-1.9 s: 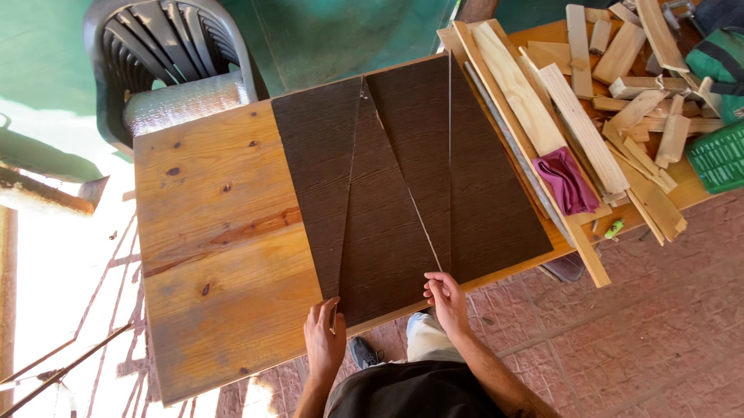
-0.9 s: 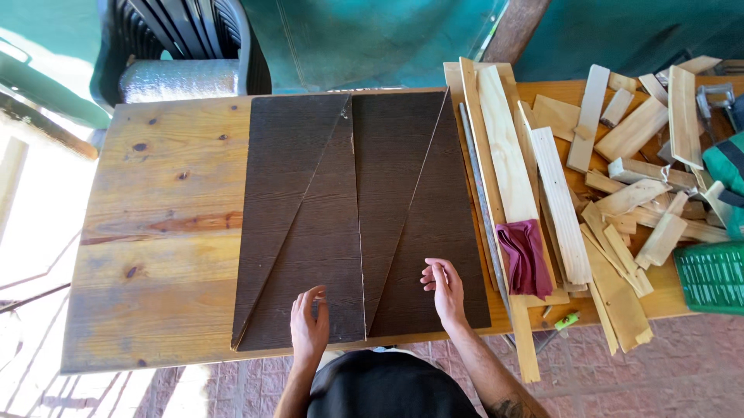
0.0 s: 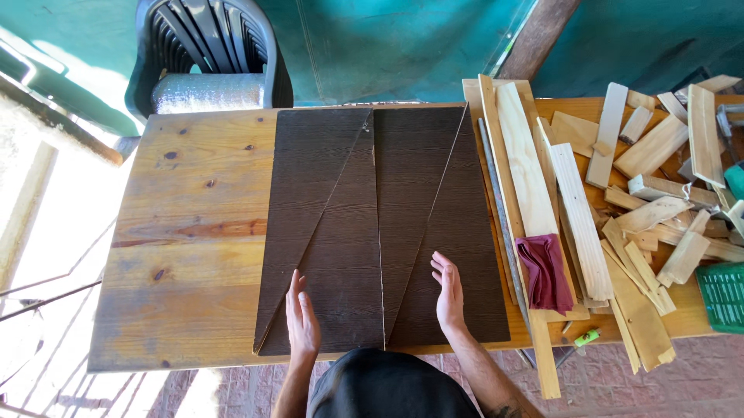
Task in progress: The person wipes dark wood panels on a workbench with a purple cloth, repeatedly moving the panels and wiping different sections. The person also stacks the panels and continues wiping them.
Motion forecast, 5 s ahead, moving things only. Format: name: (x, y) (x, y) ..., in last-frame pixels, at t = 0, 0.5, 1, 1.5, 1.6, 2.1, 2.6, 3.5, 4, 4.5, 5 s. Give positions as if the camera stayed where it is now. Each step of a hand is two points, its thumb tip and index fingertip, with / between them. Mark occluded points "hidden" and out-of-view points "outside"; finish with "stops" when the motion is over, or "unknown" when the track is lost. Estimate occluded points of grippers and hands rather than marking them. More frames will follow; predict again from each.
dark wood triangular panel: (303, 188) (303, 188) (301, 190) (299, 187) (292, 187) (297, 187) (285, 171) (208, 271) (167, 231) (165, 192) (174, 196)
left hand: (301, 295)/(294, 272) (273, 299)/(280, 290) (283, 223)/(277, 204) (290, 224)/(284, 198) (284, 227)/(278, 200) (286, 193)/(269, 179) (258, 163)/(260, 174) (160, 293)/(178, 301) (122, 241)/(128, 235) (110, 219)/(111, 203) (132, 222)/(127, 204)
right hand: (450, 269)/(436, 254) (388, 265)/(385, 257) (301, 235)/(309, 211) (291, 238)/(306, 207) (286, 239)/(299, 208) (280, 190)/(307, 184) (277, 177)/(290, 179) (230, 275)/(240, 277) (189, 235)/(204, 231) (203, 183)/(211, 186) (215, 184)/(227, 187)

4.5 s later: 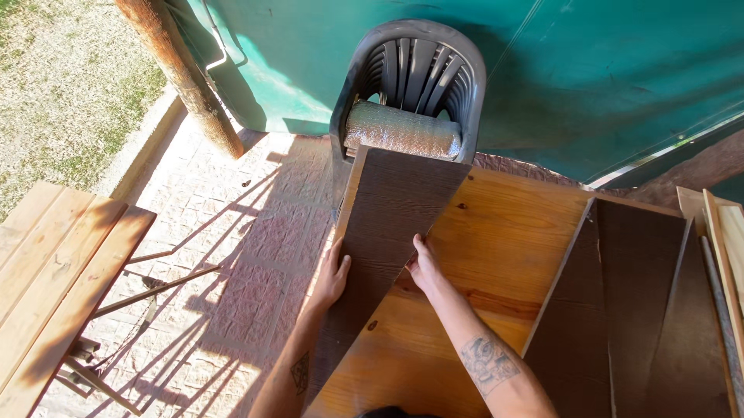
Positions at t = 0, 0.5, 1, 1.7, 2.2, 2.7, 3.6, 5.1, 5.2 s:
dark wood triangular panel: (571, 352) (571, 352) (571, 352) (571, 352) (571, 352) (571, 352) (571, 352) (557, 366) (554, 365)
left hand: (348, 256)/(342, 235) (353, 258)/(345, 236) (351, 259)/(345, 235) (345, 256)/(340, 231) (345, 252)/(341, 229) (344, 253)/(338, 229) (421, 366)/(422, 341) (533, 357)/(515, 320) (521, 351)/(501, 326)
right hand: (416, 231)/(415, 232) (415, 229)/(419, 233) (402, 233)/(420, 225) (407, 232)/(413, 231) (402, 231)/(411, 232) (402, 232)/(411, 231) (439, 363)/(429, 346) (582, 387)/(597, 355) (582, 388)/(599, 358)

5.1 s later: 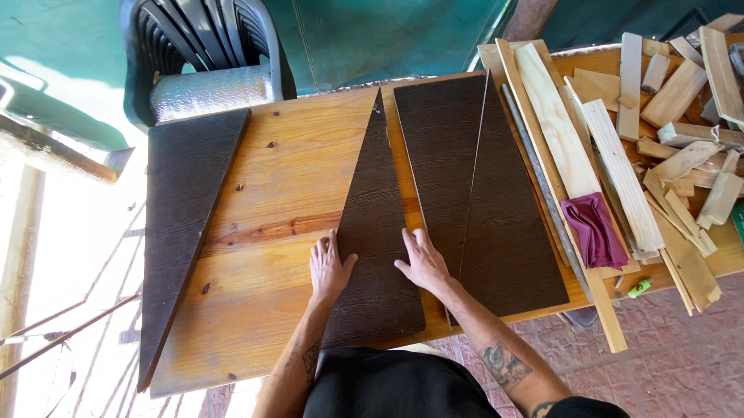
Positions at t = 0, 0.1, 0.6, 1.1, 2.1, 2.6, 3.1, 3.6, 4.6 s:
dark wood triangular panel: (375, 254) (376, 255) (373, 260) (369, 268) (285, 284) (236, 283) (226, 280) (227, 278) (240, 283)
left hand: (356, 255)/(333, 230) (347, 255)/(328, 241) (339, 254)/(329, 252) (331, 240)/(334, 246) (234, 276)/(242, 269) (206, 273)/(202, 249) (196, 266)/(191, 243) (205, 275)/(194, 242) (213, 277)/(199, 248)
right hand: (396, 263)/(405, 230) (395, 264)/(410, 232) (397, 266)/(410, 236) (397, 256)/(408, 236) (318, 258)/(320, 243) (277, 252)/(290, 242) (272, 247)/(285, 237) (268, 244)/(281, 236) (260, 245)/(284, 239)

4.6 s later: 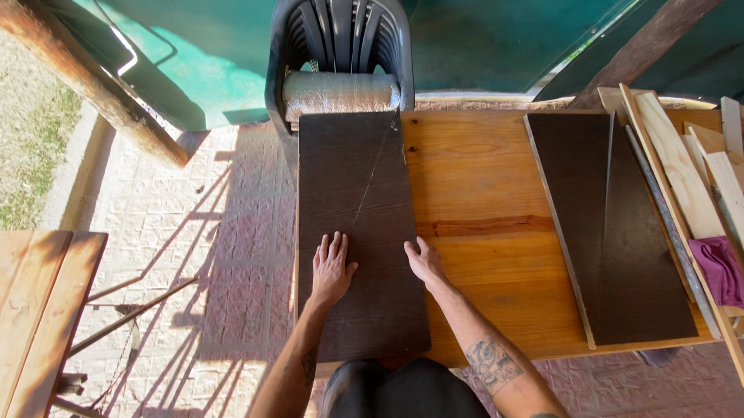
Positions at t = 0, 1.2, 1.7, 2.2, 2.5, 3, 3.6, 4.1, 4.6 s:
left hand: (358, 265)/(346, 236) (356, 270)/(345, 233) (350, 265)/(344, 233) (350, 267)/(345, 233) (342, 258)/(345, 231) (335, 264)/(344, 233) (429, 309)/(424, 268) (450, 325)/(454, 294) (573, 305)/(570, 275)
right hand: (404, 241)/(416, 239) (388, 263)/(418, 234) (385, 266)/(416, 238) (385, 268)/(417, 239) (386, 267)/(417, 237) (385, 268)/(415, 238) (433, 286)/(439, 262) (504, 308)/(493, 289) (646, 293)/(619, 276)

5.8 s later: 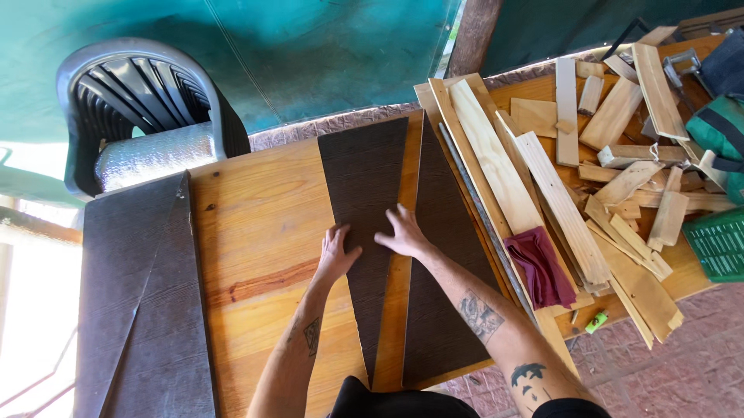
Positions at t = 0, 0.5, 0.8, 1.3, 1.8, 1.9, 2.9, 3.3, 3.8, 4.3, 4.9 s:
dark wood triangular panel: (367, 209) (359, 204) (343, 202) (320, 241) (264, 330) (250, 335) (80, 282) (105, 269) (116, 263) (111, 265) (107, 263)
left hand: (362, 250)/(350, 224) (337, 203)/(316, 194) (313, 194)/(311, 200) (267, 252)/(274, 252) (215, 372)/(226, 373) (203, 380)/(213, 375) (37, 302)/(35, 288) (63, 281)/(63, 267) (87, 275)/(84, 262) (81, 277)/(77, 265) (155, 394)/(152, 368)
right hand: (371, 236)/(388, 210) (363, 193)/(376, 196) (356, 193)/(362, 198) (338, 253)/(341, 245) (291, 360)/(291, 341) (278, 364)/(277, 346) (84, 274)/(138, 257) (106, 257)/(153, 244) (109, 251)/(158, 240) (112, 252)/(155, 243) (188, 345)/(191, 338)

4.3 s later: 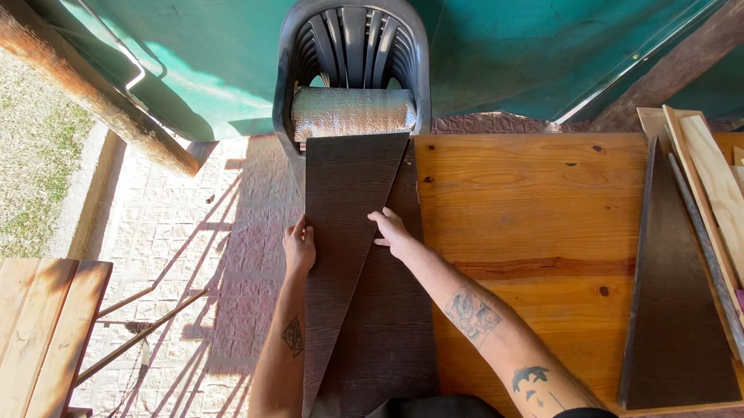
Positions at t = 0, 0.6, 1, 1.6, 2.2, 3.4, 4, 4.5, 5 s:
dark wood triangular panel: (670, 317) (670, 317) (670, 317) (670, 317) (658, 312) (651, 302) (608, 334) (485, 344) (417, 341)
left hand: (310, 227)/(302, 213) (418, 368)/(417, 342) (470, 381)/(467, 353) (632, 349)/(621, 322) (644, 338)/(648, 302) (620, 268)/(609, 255) (577, 304)/(561, 284) (446, 324)/(436, 302) (378, 311)/(373, 292)
right hand: (368, 214)/(385, 212) (451, 329)/(431, 319) (520, 354)/(496, 337) (716, 350)/(673, 330) (677, 324)/(695, 296) (713, 292)/(700, 284) (654, 301)/(641, 280) (517, 302)/(510, 285) (456, 304)/(454, 289)

